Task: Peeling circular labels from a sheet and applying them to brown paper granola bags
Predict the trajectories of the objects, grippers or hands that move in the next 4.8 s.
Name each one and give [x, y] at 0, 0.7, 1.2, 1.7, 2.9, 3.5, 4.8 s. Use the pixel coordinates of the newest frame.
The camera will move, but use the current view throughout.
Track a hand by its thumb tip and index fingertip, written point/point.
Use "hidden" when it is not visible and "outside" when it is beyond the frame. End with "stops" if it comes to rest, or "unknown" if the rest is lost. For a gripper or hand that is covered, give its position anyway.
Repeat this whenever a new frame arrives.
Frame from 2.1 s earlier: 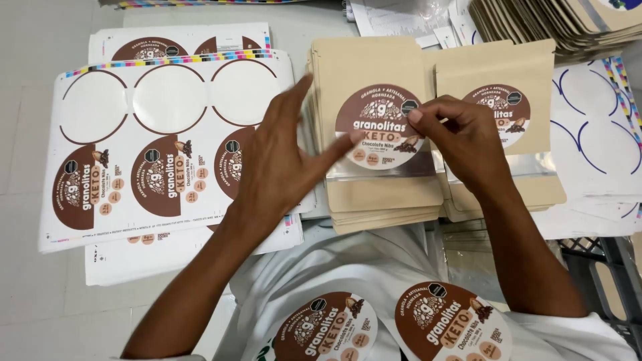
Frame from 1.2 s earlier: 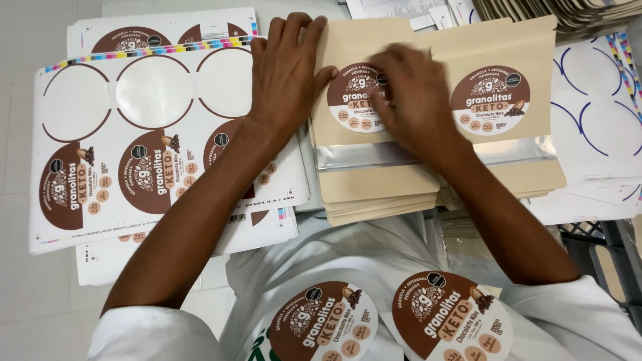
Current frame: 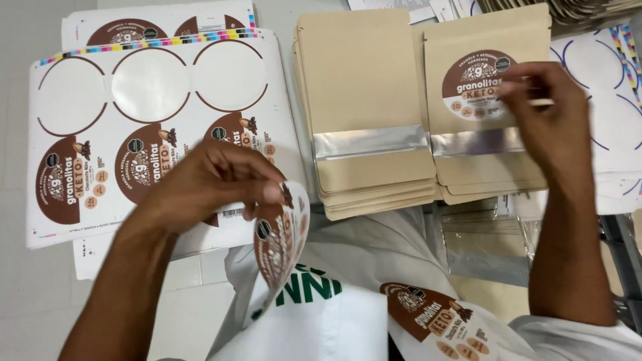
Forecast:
round granolitas label: [281, 239] [367, 79] [363, 85] [358, 89] [477, 96] [477, 96] hidden
round granolitas label: [437, 325] [437, 325] [437, 325] [437, 325] [460, 236] [365, 84] [473, 59]
brown paper pouch: hidden hidden hidden hidden [362, 101] [362, 101] [478, 76]
left hand: [278, 195]/[286, 187] [333, 75]/[320, 95] [334, 72]/[320, 79] [324, 55]/[311, 24] [425, 187]/[426, 173] [332, 70]/[315, 94] [305, 193]/[295, 126]
right hand: [501, 85]/[506, 75] [395, 89]/[405, 101] [385, 97]/[398, 110] [336, 124]/[328, 75] [502, 90]/[478, 97] [386, 75]/[389, 84] [513, 77]/[521, 55]

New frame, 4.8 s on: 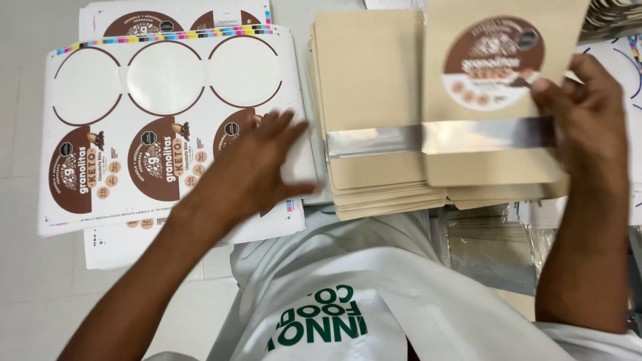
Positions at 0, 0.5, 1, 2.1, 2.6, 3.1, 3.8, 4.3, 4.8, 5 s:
round granolitas label: [494, 63] [496, 97] stops
round granolitas label: [241, 145] [232, 120] [319, 127] [453, 317] stops
round granolitas label: [169, 157] [165, 153] [249, 155] [256, 153] [323, 257] [324, 324] stops
round granolitas label: [86, 168] [88, 174] [163, 164] hidden [282, 165] [288, 173] [199, 25] [284, 59] [372, 96] [378, 92]
brown paper pouch: [497, 80] [503, 110] stops
white label sheet: [171, 128] [164, 122] [245, 114] [326, 93] [313, 79] [320, 99] [353, 13] hidden hidden hidden
left hand: [315, 192]/[309, 123] [276, 149]/[274, 138] [344, 159]/[342, 139] [334, 145]/[330, 162] [282, 298]/[300, 293] [319, 184]/[300, 153] [148, 52]/[170, 69] [238, 85]/[232, 65] [333, 86]/[315, 73] [348, 75]/[339, 99]
right hand: [532, 83]/[542, 60] [430, 101]/[394, 136] [361, 153]/[345, 137] [355, 142]/[348, 134] [407, 111]/[400, 106] [333, 177]/[332, 176] [382, 17]/[384, 31] unknown

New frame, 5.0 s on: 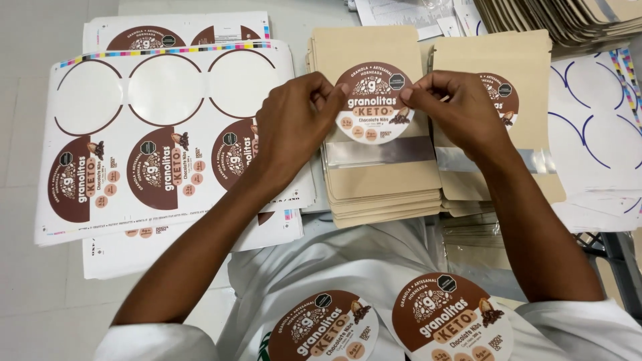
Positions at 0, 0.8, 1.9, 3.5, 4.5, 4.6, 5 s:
round granolitas label: [451, 319] [451, 319] [387, 99] hidden [206, 106] stops
round granolitas label: [323, 329] [323, 329] [323, 329] [325, 330] [385, 125] [378, 115] [375, 91]
round granolitas label: [372, 102] [370, 100] [226, 110] hidden hidden hidden hidden
brown paper pouch: hidden hidden [374, 113] hidden [211, 120] stops
left hand: [344, 86]/[335, 108] [334, 67]/[319, 37] [346, 85]/[337, 108] unknown
right hand: [392, 90]/[401, 99] [356, 163]/[339, 125] [409, 63]/[412, 75] [325, 288]/[342, 286] [434, 79]/[432, 92] [423, 76]/[419, 91] [405, 63]/[409, 82]

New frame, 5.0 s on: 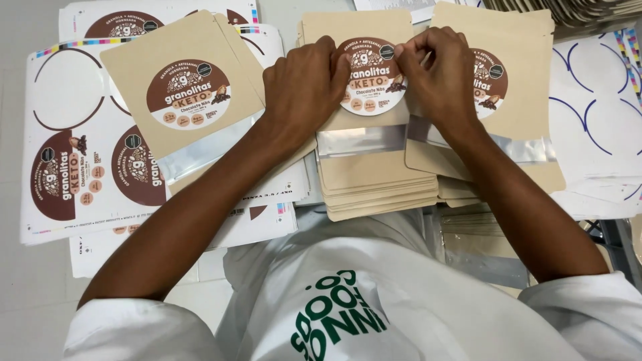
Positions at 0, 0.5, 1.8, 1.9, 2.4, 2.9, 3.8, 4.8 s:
round granolitas label: [189, 94] [189, 94] [182, 100] [179, 99] [488, 60] [459, 86] stops
round granolitas label: [369, 76] [362, 83] [469, 86] [469, 86] hidden hidden hidden hidden
round granolitas label: hidden hidden hidden hidden [240, 152] [229, 143] [234, 126] [447, 326]
round granolitas label: [143, 166] [143, 166] [143, 166] [143, 166] [143, 166] [137, 163] [158, 156] [280, 122]
round granolitas label: [68, 174] [68, 174] [68, 174] [68, 174] [68, 174] [61, 170] [81, 164] [212, 169]
brown paper pouch: [210, 106] [210, 106] [231, 183] [226, 184] hidden hidden hidden hidden
brown paper pouch: [196, 108] [196, 108] [198, 116] [196, 113] [501, 73] [485, 93] stops
white label sheet: [159, 134] [159, 134] [159, 134] [159, 134] [159, 134] [153, 127] [172, 116] [264, 98]
left hand: [343, 55]/[327, 72] [328, 48]/[310, 20] [137, 84]/[89, 66] [134, 84]/[91, 67] [296, 212]/[288, 148] [253, 183]/[252, 168] [238, 159]/[237, 136] [329, 165]/[306, 128]
right hand: [400, 46]/[404, 66] [370, 77]/[375, 59] [236, 89]/[254, 85] [236, 89]/[246, 75] [536, 68]/[549, 32] [450, 91]/[429, 98] [272, 166]/[301, 108] [349, 126]/[339, 135]

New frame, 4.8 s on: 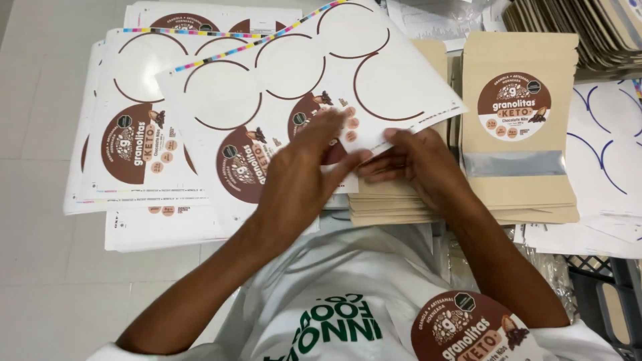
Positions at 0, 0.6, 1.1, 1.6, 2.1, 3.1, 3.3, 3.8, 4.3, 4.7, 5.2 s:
round granolitas label: [323, 127] [325, 124] [331, 112] [366, 333] [348, 332] stops
round granolitas label: [251, 163] [254, 151] [268, 143] [315, 141] [303, 132] [254, 39] [338, 72] [453, 81] [414, 95] [398, 99] [403, 100]
white label sheet: [306, 105] [337, 99] [348, 94] [357, 88] [349, 85] hidden hidden hidden hidden hidden hidden
white label sheet: [150, 125] [150, 125] [150, 125] [150, 125] [150, 125] [150, 125] [150, 125] [224, 115] stops
left hand: [372, 168]/[353, 133] [332, 134]/[333, 122] [333, 128]/[337, 124] outside [329, 146]/[323, 126] [221, 56]/[233, 59] [310, 98]/[306, 78] [363, 161]/[358, 118] [378, 80]/[366, 92] [357, 83]/[350, 89] [366, 73]/[351, 33]
right hand: [386, 137]/[375, 145] [375, 150]/[364, 138] [374, 149]/[368, 134] [436, 122]/[434, 135] [342, 142]/[337, 141] outside [391, 3]/[371, 60] [479, 74]/[482, 84] [433, 85]/[438, 96] [413, 89]/[428, 97] [380, 172]/[369, 127]

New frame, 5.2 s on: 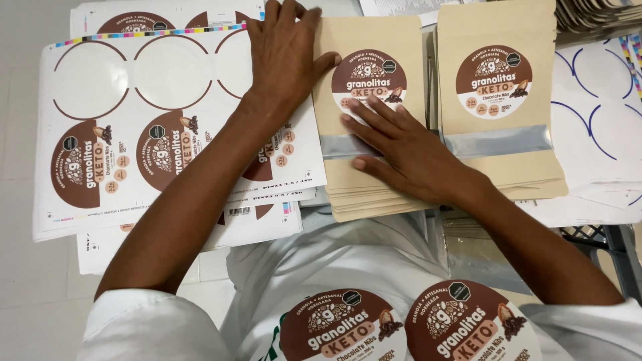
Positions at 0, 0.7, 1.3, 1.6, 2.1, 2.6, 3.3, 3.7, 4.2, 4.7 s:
round granolitas label: [466, 325] [466, 325] [466, 325] [466, 325] [466, 325] [466, 325] [463, 325] [470, 217] [383, 90] [374, 84]
round granolitas label: [342, 330] [338, 328] [328, 171] [372, 93] [370, 88] [368, 89] [516, 62] [519, 78] stops
round granolitas label: [369, 85] [585, 20] [516, 64] [516, 64] [516, 64] [516, 64] hidden hidden hidden hidden
brown paper pouch: [373, 103] [560, 66] [518, 86] [518, 86] [518, 86] [518, 86] hidden hidden hidden hidden
brown paper pouch: hidden [373, 105] [373, 105] [373, 105] [373, 105] [373, 105] [520, 77] [523, 92] stops
left hand: [338, 57]/[316, 15] [365, 314]/[371, 309] [330, 127]/[336, 113] [361, 69]/[324, 14] [339, 79]/[326, 92] [337, 60]/[317, 27] [478, 302]/[464, 300] [427, 173]/[431, 169] [357, 96]/[341, 111] [346, 76]/[333, 91]
right hand: [356, 163]/[342, 116] [574, 70]/[578, 64] [415, 117]/[407, 114] [400, 95]/[401, 101] [391, 89]/[409, 97] [342, 143]/[332, 98] [567, 91]/[582, 80] [532, 78]/[521, 82] [418, 81]/[417, 92] [402, 83]/[411, 98]

